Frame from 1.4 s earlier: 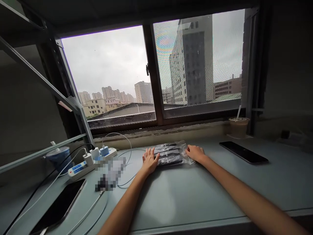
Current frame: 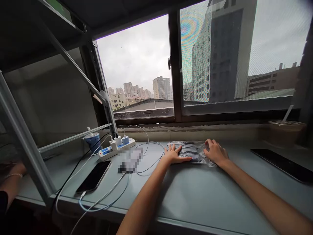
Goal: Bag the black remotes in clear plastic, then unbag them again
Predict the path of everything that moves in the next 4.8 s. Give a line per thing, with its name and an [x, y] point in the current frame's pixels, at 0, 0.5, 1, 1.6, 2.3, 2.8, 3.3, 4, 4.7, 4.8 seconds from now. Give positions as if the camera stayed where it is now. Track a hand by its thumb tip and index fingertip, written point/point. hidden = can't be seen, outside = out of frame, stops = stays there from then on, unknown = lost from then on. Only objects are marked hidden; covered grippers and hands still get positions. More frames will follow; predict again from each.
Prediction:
black remote control: [188, 159] [188, 159] [190, 163] [192, 162] [187, 156] [182, 154] [179, 151] [175, 154] [174, 151] [174, 154]
clear plastic bag: [194, 160] [195, 162] [200, 165] [200, 165] [195, 159] [192, 154] [192, 149] [189, 149] stops
left hand: [192, 159]/[181, 146] [192, 160]/[184, 148] [192, 168]/[186, 150] [200, 172]/[191, 158] [191, 164]/[182, 156] [190, 161]/[182, 154] [190, 159]/[181, 152] [189, 156]/[182, 150] [187, 154]/[182, 146] [188, 155]/[183, 147]
right hand: [205, 147]/[205, 146] [193, 152]/[192, 145] [194, 153]/[195, 149] [193, 152]/[193, 143] [198, 155]/[198, 147] [211, 152]/[212, 145] [203, 152]/[202, 146] [200, 142]/[199, 145] [198, 140]/[192, 145] [198, 141]/[192, 146]

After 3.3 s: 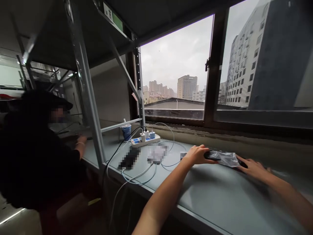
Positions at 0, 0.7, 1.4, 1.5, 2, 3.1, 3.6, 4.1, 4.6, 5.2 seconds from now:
black remote control: [205, 155] [202, 158] [201, 155] [202, 158] [201, 157] [208, 156] [234, 150] [220, 158] [214, 165] [215, 168]
clear plastic bag: [220, 157] [218, 157] [217, 154] [218, 156] [218, 157] [215, 156] [201, 145] [196, 138] [192, 150] [175, 153]
left hand: [218, 166]/[208, 157] [217, 163]/[209, 156] [216, 160]/[210, 152] [217, 162]/[211, 153] [218, 164]/[212, 156] [214, 160]/[217, 152] [192, 144]/[193, 141] [191, 141]/[188, 141] [202, 151]/[193, 145] [187, 149]/[184, 142]
right hand: [234, 163]/[233, 157] [234, 152]/[231, 155] [232, 150]/[223, 153] [231, 151]/[223, 154] [225, 157]/[222, 159] [224, 154]/[220, 157] [258, 148]/[248, 147] [238, 152]/[232, 151] [215, 168]/[217, 163] [235, 161]/[233, 161]

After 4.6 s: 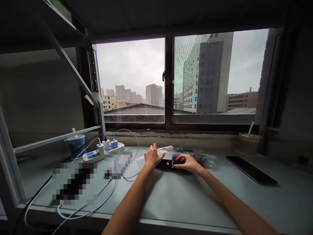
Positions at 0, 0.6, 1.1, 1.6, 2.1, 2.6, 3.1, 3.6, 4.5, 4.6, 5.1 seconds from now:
black remote control: [191, 158] [191, 158] [182, 159] [181, 158] [181, 158] [177, 145] [161, 142] [156, 144] [157, 147] [156, 145] [153, 144]
clear plastic bag: [156, 154] [140, 161] stops
clear plastic bag: [198, 159] [198, 159] [184, 159] [183, 158] [183, 158] [178, 145] [166, 145] [166, 145] [169, 148] stops
left hand: [164, 153]/[157, 148] [152, 154]/[149, 147] [161, 152]/[159, 151] [174, 161]/[172, 163] [175, 162]/[174, 165] [177, 160]/[174, 164] [175, 161]/[180, 152] [171, 155]/[164, 151] [179, 160]/[171, 154] [180, 160]/[172, 153] [179, 159]/[174, 150]
right hand: [174, 167]/[176, 162] [188, 156]/[187, 156] [190, 159]/[191, 157] [187, 160]/[189, 158] [184, 162]/[187, 159] [185, 153]/[188, 154] [176, 155]/[176, 155] [192, 146]/[189, 146] [183, 151]/[181, 151] [184, 151]/[182, 151] [182, 150]/[182, 154]

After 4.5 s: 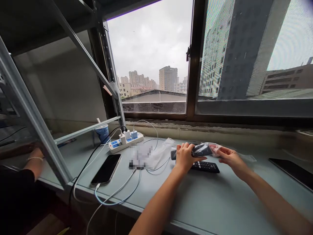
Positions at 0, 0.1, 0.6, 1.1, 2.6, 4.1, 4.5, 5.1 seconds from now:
black remote control: [192, 153] [191, 152] [191, 151] [192, 151] [203, 169] [202, 173] [199, 164] [203, 167]
black remote control: [217, 155] [217, 155] [217, 155] [217, 155] [217, 155] [215, 152] [215, 151] [205, 152]
clear plastic bag: [202, 150] [202, 149] [200, 150] [202, 153] [161, 155] [165, 158] stops
clear plastic bag: [225, 158] [225, 158] [225, 158] [225, 158] [225, 158] [221, 154] [220, 152] [211, 153]
left hand: [206, 158]/[196, 150] [207, 158]/[197, 149] [207, 157]/[199, 146] [201, 159]/[196, 146] [177, 143]/[176, 140] [229, 188]/[212, 159] [216, 166]/[208, 150] [203, 153]/[206, 139]
right hand: [213, 149]/[208, 147] [214, 149]/[209, 147] [212, 148]/[209, 151] [209, 155]/[206, 155] [219, 156]/[214, 157] [221, 156]/[222, 150] [221, 157]/[221, 151] [209, 157]/[210, 147]

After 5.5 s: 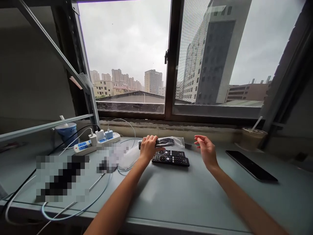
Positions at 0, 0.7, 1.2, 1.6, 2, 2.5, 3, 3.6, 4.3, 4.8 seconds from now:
black remote control: [156, 142] [160, 144] [160, 144] [160, 144] [163, 145] [164, 148] [166, 148] [184, 141] [179, 154] [174, 158]
clear plastic bag: [165, 142] [169, 143] [167, 144] [169, 144] [171, 145] [172, 148] [173, 149] [164, 142] [142, 147] [142, 148]
left hand: [162, 146]/[157, 142] [168, 148]/[160, 143] [168, 150]/[161, 143] [169, 149]/[162, 143] [170, 149]/[164, 143] [172, 154]/[165, 145] [172, 153]/[165, 145] [159, 146]/[153, 142] [147, 149]/[146, 137] [172, 150]/[171, 146]
right hand: [198, 139]/[194, 138] [189, 145]/[186, 144] [184, 149]/[180, 147] [188, 144]/[181, 148] [187, 146]/[180, 148] [184, 151]/[181, 148] [183, 151]/[181, 151] [200, 139]/[197, 141] [193, 144]/[191, 143] [179, 165]/[179, 156]

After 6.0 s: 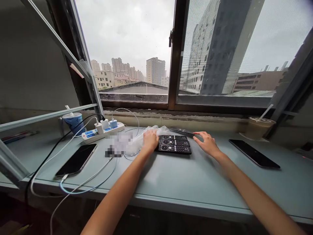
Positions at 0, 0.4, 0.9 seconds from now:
left hand: [158, 135]/[158, 132] [153, 131]/[155, 130] [155, 137]/[147, 137]
right hand: [194, 137]/[193, 134] [196, 143]/[192, 142] [197, 143]/[193, 139]

